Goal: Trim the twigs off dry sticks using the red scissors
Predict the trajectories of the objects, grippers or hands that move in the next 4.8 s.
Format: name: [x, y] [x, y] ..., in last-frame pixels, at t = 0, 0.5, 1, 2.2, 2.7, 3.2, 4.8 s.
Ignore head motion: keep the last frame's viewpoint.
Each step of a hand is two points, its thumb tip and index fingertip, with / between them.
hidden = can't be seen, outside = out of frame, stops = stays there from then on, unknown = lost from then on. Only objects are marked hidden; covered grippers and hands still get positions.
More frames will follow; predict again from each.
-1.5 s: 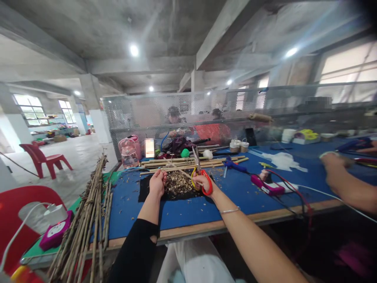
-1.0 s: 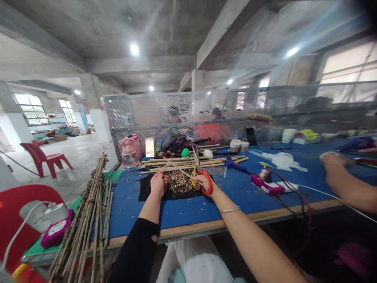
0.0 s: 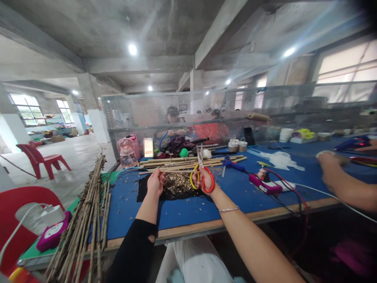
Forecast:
red and yellow-handled scissors: [201, 172] [202, 173] [199, 173] [190, 186] [190, 187] hidden [188, 188]
dry stick with twigs: [178, 172] [177, 179] [184, 205] [193, 212] stops
right hand: [199, 166]/[195, 174] [198, 166]/[197, 173] [197, 166]/[193, 177] [178, 185]/[186, 186] [180, 185]/[188, 186] unknown

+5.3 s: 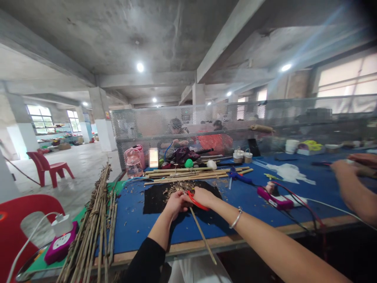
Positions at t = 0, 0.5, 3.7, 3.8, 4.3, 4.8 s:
right hand: [183, 198]/[191, 195] [184, 198]/[193, 200] [183, 196]/[191, 203] [183, 197]/[190, 203] [183, 199]/[189, 204] [184, 198]/[192, 200]

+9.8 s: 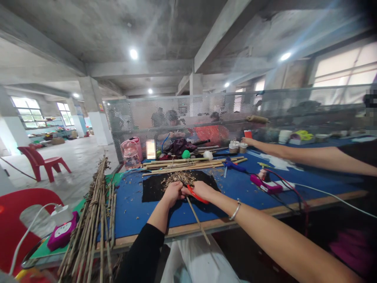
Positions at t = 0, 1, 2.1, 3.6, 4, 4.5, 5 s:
dry stick with twigs: [196, 215] [195, 215] [182, 212] stops

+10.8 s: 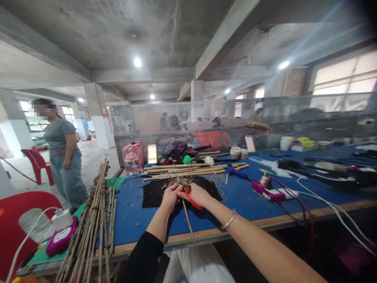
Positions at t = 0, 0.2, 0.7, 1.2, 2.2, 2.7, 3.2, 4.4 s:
red and yellow-handled scissors: [190, 199] [190, 199] [190, 199] [191, 200] [188, 201] [190, 199] hidden [206, 197]
dry stick with twigs: [187, 214] [187, 214] [187, 212] [187, 212] [186, 212] [186, 213] [173, 212] [176, 212]
left hand: [184, 184]/[183, 185] [184, 184]/[182, 184] [184, 184]/[183, 184] [184, 185]/[183, 185] [182, 185]/[181, 185] [183, 185]/[182, 186] [175, 183]/[177, 185] [174, 181]/[174, 186]

